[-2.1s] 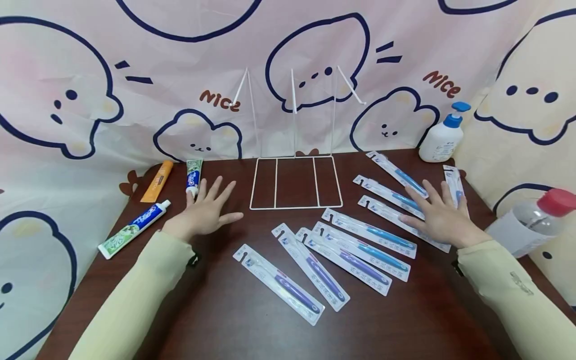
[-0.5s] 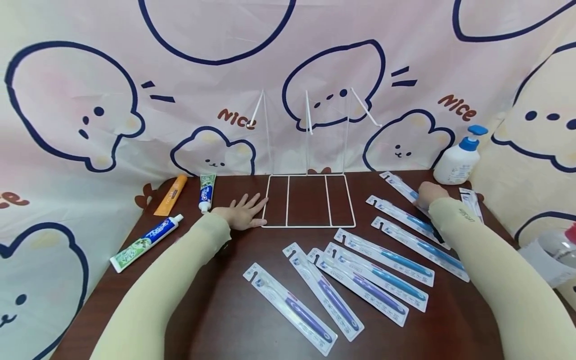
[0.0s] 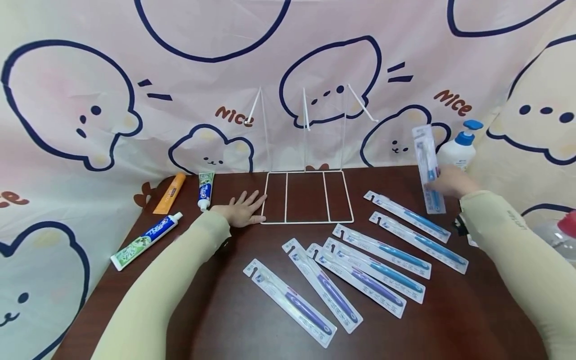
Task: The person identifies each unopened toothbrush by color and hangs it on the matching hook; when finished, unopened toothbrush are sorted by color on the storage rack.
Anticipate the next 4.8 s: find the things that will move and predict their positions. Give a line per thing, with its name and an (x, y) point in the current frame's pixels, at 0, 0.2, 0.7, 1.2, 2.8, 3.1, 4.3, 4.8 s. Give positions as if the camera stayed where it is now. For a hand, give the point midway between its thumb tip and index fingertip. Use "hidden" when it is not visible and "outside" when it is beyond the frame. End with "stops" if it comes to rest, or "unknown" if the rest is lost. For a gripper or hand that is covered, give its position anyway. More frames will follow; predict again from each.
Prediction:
packaged blue toothbrush: (422, 168) (432, 156) (390, 178) (379, 160) (347, 122) stops

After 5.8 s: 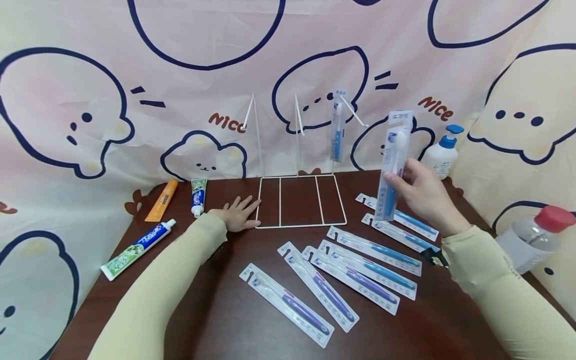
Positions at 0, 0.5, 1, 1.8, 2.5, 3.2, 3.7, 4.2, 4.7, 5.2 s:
packaged blue toothbrush: (393, 166) (373, 164) (360, 158) (348, 131) (344, 129) stops
packaged blue toothbrush: (400, 219) (400, 219) (400, 219) (400, 219) (400, 219) (397, 213) (395, 211) (412, 186) (393, 165) (374, 163)
right hand: (383, 168) (362, 166) (349, 157) (336, 134) (345, 143) (384, 206) (389, 214) (402, 190) (383, 170) (364, 167)

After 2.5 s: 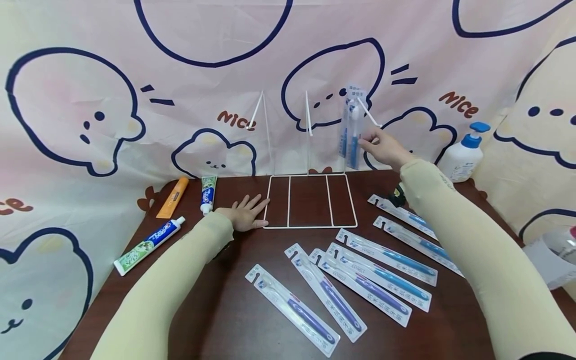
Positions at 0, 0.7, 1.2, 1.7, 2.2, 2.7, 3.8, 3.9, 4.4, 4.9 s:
packaged blue toothbrush: (402, 215) (411, 220) (409, 217) (429, 192) (407, 172) (386, 169) (361, 147) (360, 144) (356, 136) (357, 136)
right hand: (357, 142) (399, 209) (403, 217) (418, 193) (396, 173) (377, 170) (352, 143) (350, 142) (348, 138) (352, 144)

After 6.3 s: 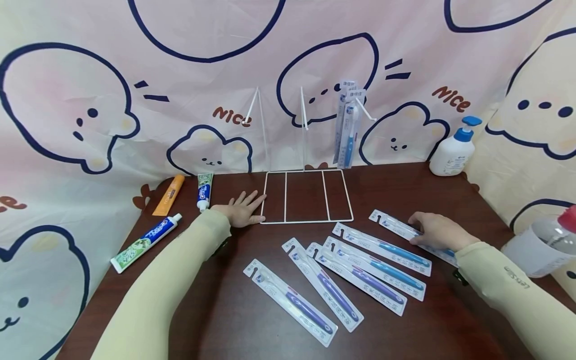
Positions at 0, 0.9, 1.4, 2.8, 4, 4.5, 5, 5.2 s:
packaged blue toothbrush: (415, 237) (389, 161) (373, 155) (353, 135) stops
packaged blue toothbrush: (382, 249) (382, 249) (382, 249) (382, 249) (382, 219) (398, 172) (376, 157) (372, 155)
right hand: (404, 233) (380, 167) (362, 158) (358, 220) (388, 230) (386, 181) (365, 163) (361, 161)

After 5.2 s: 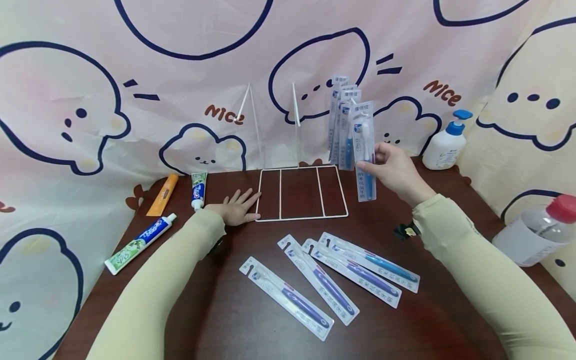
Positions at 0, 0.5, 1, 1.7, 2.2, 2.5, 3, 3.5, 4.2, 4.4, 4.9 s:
packaged blue toothbrush: (364, 151) (358, 145) (356, 144) (351, 143) (351, 143) (351, 143) (351, 143) (351, 143) hidden hidden hidden
packaged blue toothbrush: (371, 261) (371, 261) (371, 261) (371, 261) (369, 261) (370, 260) (382, 191) (370, 160) (359, 150) (360, 148) (357, 143)
right hand: (354, 157) (346, 147) (343, 145) (363, 234) (364, 257) (367, 259) (371, 208) (358, 174) (346, 163) (346, 164) (352, 198)

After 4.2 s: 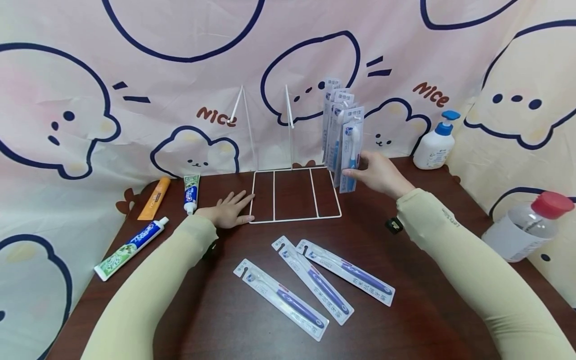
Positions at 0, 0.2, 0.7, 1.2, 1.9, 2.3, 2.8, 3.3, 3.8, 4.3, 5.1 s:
packaged purple toothbrush: (347, 272) (347, 272) (347, 272) (346, 270) (337, 209) (309, 174) (301, 164) (293, 140) (290, 126) stops
right hand: (339, 163) (339, 164) (346, 199) (335, 267) (337, 222) (304, 189) (294, 172) (285, 146) (284, 131) (291, 135) (306, 274)

